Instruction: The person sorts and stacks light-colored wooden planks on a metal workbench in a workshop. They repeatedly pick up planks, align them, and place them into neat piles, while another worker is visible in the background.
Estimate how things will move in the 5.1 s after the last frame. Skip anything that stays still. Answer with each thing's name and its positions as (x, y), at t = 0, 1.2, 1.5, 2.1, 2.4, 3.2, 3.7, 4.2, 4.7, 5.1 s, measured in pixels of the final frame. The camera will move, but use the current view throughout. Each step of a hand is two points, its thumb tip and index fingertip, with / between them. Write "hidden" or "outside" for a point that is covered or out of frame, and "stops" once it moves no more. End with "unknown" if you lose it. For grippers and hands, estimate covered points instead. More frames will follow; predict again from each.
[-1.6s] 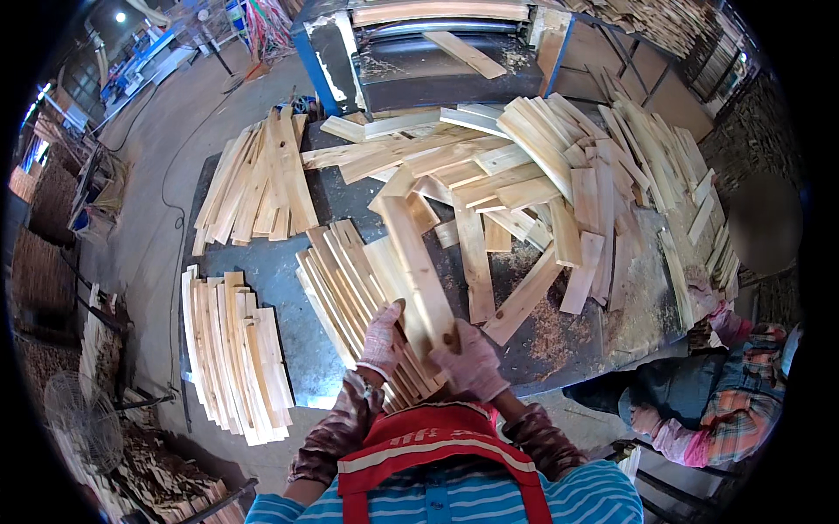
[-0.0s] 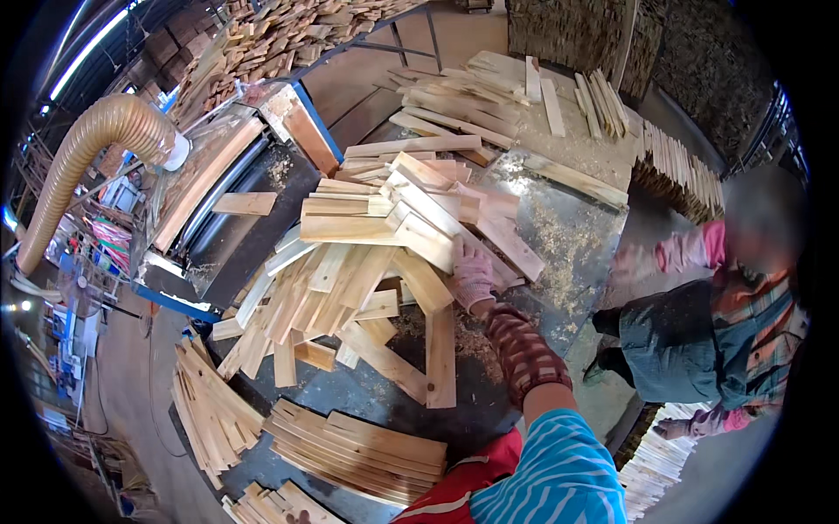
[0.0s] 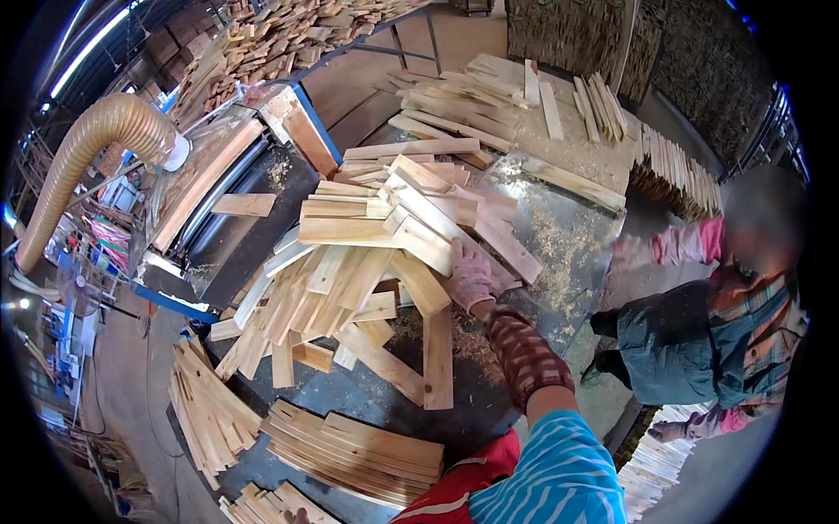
bunch of short wooden planks: hidden (379, 385) (378, 386) (321, 488) (350, 521) (352, 521) outside outside stops
long pale wooden plank: (430, 215) (437, 219) (454, 232) (354, 389) (332, 403) (328, 386) (321, 393) (335, 388) (533, 236) (566, 225)
left hand: (303, 509)/(291, 508) (378, 396)/(389, 382) (378, 394)/(386, 379) (329, 491)/(322, 483) outside outside outside (354, 494)/(331, 497) (350, 483)/(352, 484) (362, 460)/(348, 467)
right hand: (449, 276)/(463, 242) (470, 272)/(483, 232) (483, 288)/(477, 277) (405, 354)/(377, 397) (381, 369)/(355, 407) (387, 418)/(391, 374) (391, 420)/(385, 375) (393, 422)/(398, 372) (527, 290)/(542, 282) (575, 242)/(572, 234)

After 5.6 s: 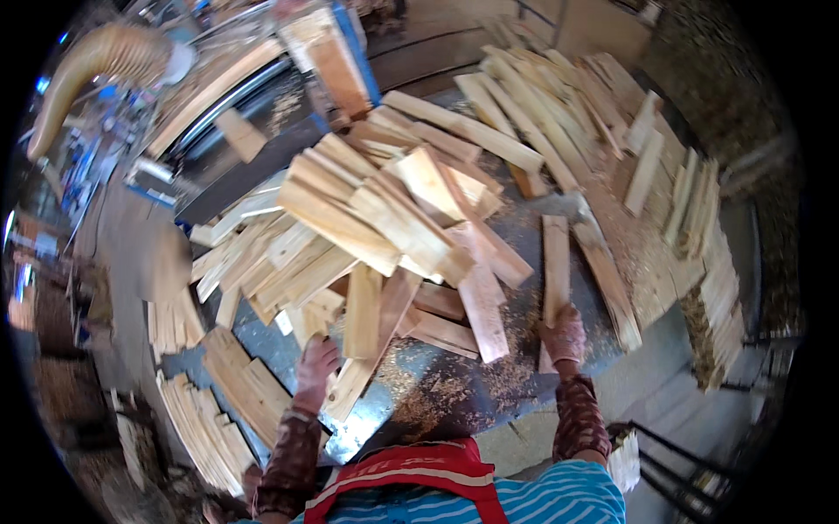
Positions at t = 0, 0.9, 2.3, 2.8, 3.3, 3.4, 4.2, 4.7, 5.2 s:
long pale wooden plank: (556, 286) (455, 205) (481, 317) stops
long knotty wooden plank: (371, 347) (368, 342) (243, 417) (228, 431) (209, 422) (209, 422) (209, 422) (209, 422) hidden
short pale wooden plank: hidden hidden (371, 319) (285, 373) (287, 388) (277, 391) (300, 402) (287, 409) (284, 420)
long smooth wooden plank: hidden hidden (320, 343) (320, 343) (320, 343) (320, 343) (324, 318) (290, 383) (288, 404)
left hand: (313, 340)/(324, 332) (355, 313)/(364, 318) (275, 448)/(285, 438) (313, 460)/(311, 444) (260, 432)/(260, 427) (265, 430)/(267, 423) (299, 409)/(304, 415) (281, 395)/(288, 397) (268, 391)/(287, 377)
right hand: (545, 324)/(565, 310) (433, 242)/(436, 183) (381, 353)/(394, 329) (293, 407)/(307, 377) (299, 411)/(307, 400) (291, 406)/(292, 406) (334, 351)/(346, 325) (303, 411)/(307, 409) (321, 439)/(298, 445)

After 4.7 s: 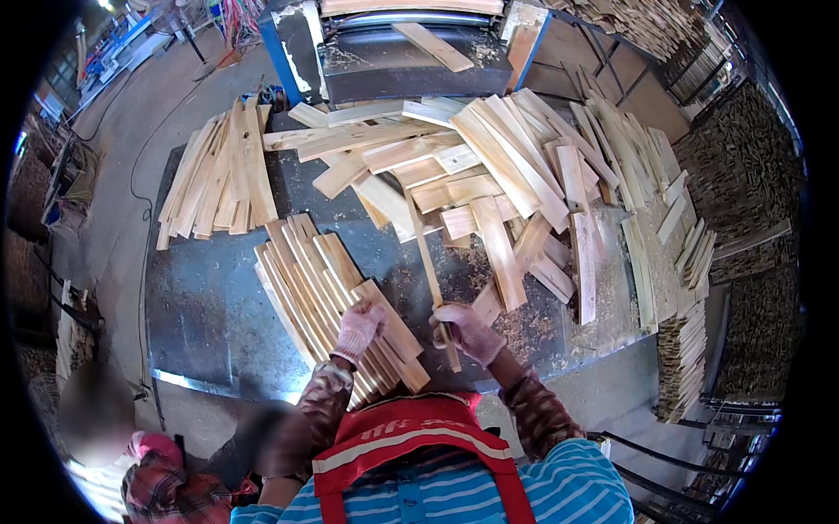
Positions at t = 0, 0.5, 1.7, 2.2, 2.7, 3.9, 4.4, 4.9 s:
long pale wooden plank: (585, 269) (585, 269) (585, 269) (585, 269) (585, 269) (583, 259) (443, 292) (403, 296)
long smooth wooden plank: (433, 282) (438, 300) (363, 286) (354, 278) (453, 204) (523, 218) stops
golden wooden plank: (498, 253) (498, 253) (453, 275) (395, 303) (505, 234) (580, 269) (449, 294) (414, 296)
tapered wooden plank: (388, 204) (388, 204) (388, 204) (388, 204) (388, 204) (400, 262) (378, 287) (366, 292)
left hand: (383, 304)/(384, 310) (403, 285)/(413, 280) (354, 283)/(358, 284) (345, 280)/(364, 274) (416, 217)/(425, 214) (388, 315)/(392, 310) (382, 336)/(393, 332) (385, 336)/(406, 334)
right hand: (440, 314)/(429, 319) (494, 333)/(448, 347) (470, 305)/(452, 297) (410, 348)/(407, 309) (477, 275)/(504, 247) (568, 279)/(573, 276) (451, 307)/(445, 306) (416, 296)/(403, 311)

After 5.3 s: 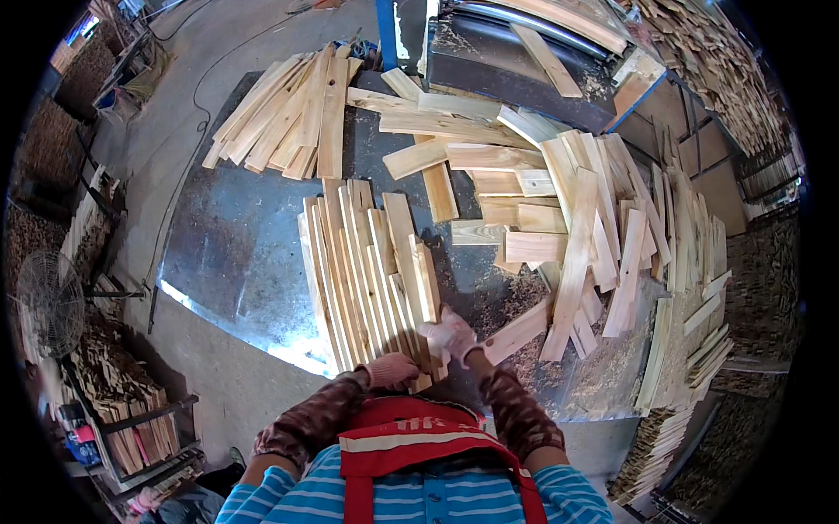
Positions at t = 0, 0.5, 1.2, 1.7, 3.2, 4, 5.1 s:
long pale wooden plank: (422, 295) (401, 304) (367, 305) (367, 298) hidden hidden hidden
golden wooden plank: (429, 295) (434, 291) (426, 288) (423, 278) hidden hidden hidden
orange-brown wooden plank: (438, 186) (438, 186) (438, 186) (438, 186) (433, 186) (443, 208) (411, 246)
wide knotty wooden plank: hidden hidden (388, 104) (388, 104) (388, 104) (401, 116) (245, 154)
left hand: (414, 382)/(414, 376) (409, 315)/(413, 304) (380, 318)/(385, 302) (377, 309)/(381, 293) (362, 149)/(362, 125) (393, 117)/(389, 116) (207, 181)/(202, 168)
right hand: (421, 324)/(447, 306) (431, 313)/(427, 308) (447, 291)/(408, 303) (441, 285)/(410, 292) (426, 224)/(456, 204) (439, 253)/(460, 231) (414, 312)/(439, 280)

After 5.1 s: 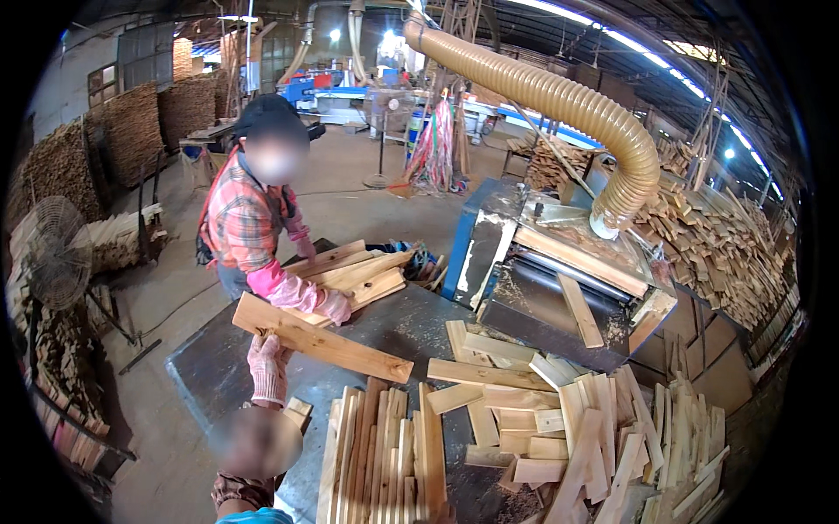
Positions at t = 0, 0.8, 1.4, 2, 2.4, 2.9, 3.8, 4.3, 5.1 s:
wide knotty wooden plank: (321, 339) (339, 451) (377, 451) (443, 474) (419, 464) (426, 487) stops
narrow tan wooden plank: (459, 396) (459, 396) (459, 396) (459, 396) (483, 384) (434, 402) (407, 413) (399, 427) (351, 431)
yellowish knotty wooden plank: hidden hidden (471, 387) (471, 387) (471, 387) (471, 376) (457, 427) (455, 456) (434, 475)
left hand: (275, 338)/(272, 322) (284, 363)/(299, 358) (323, 359)/(332, 359) (369, 413)/(368, 404) (442, 411)/(441, 383) (367, 452)/(374, 452) (394, 453)/(384, 456) (370, 470)/(377, 475) (331, 476)/(349, 480)
right hand: (417, 508)/(446, 488) (410, 512)/(400, 497) (413, 507)/(408, 491) outside/(443, 518) (402, 507)/(426, 502) (450, 443)/(475, 423) (464, 473)/(442, 468) (469, 501)/(440, 491) (421, 523)/(414, 515)

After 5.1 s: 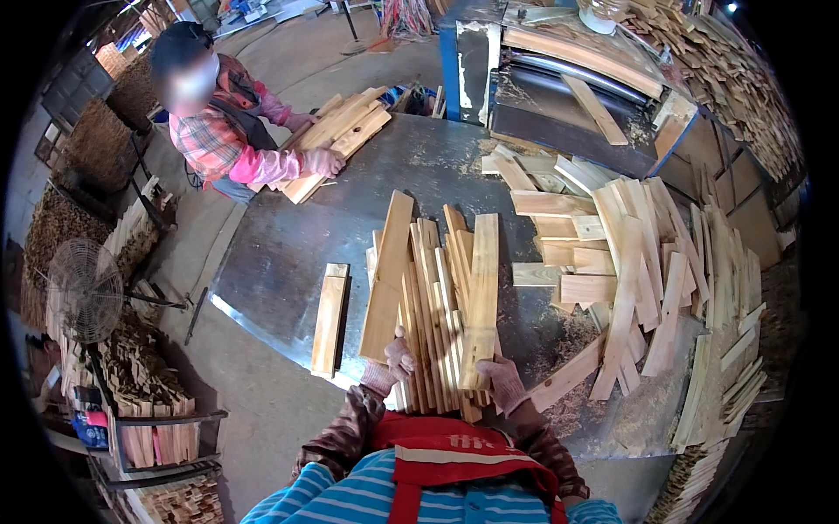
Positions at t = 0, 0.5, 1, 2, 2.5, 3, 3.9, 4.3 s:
narrow tan wooden plank: (387, 275) (393, 263) (340, 284) (322, 275) (319, 292) stops
yellowish knotty wooden plank: (481, 301) (479, 296) (441, 276) (407, 311) (461, 324) (493, 295) (490, 260) (491, 264)
light brown wooden plank: hidden hidden hidden hidden hidden (565, 256) (559, 255) (562, 304)
left hand: (382, 333)/(400, 331) (389, 327)/(394, 335) (341, 350)/(333, 357) (334, 319)/(311, 292) (389, 348)/(371, 313) (467, 367)/(451, 343) (444, 346)/(457, 351) (450, 346)/(462, 353)
right hand: (482, 363)/(474, 356) (477, 356)/(475, 354) (466, 353)/(466, 351) (473, 377)/(473, 374) (578, 336)/(544, 328) (487, 318)/(481, 309) (551, 252)/(528, 255) (514, 344)/(501, 348)

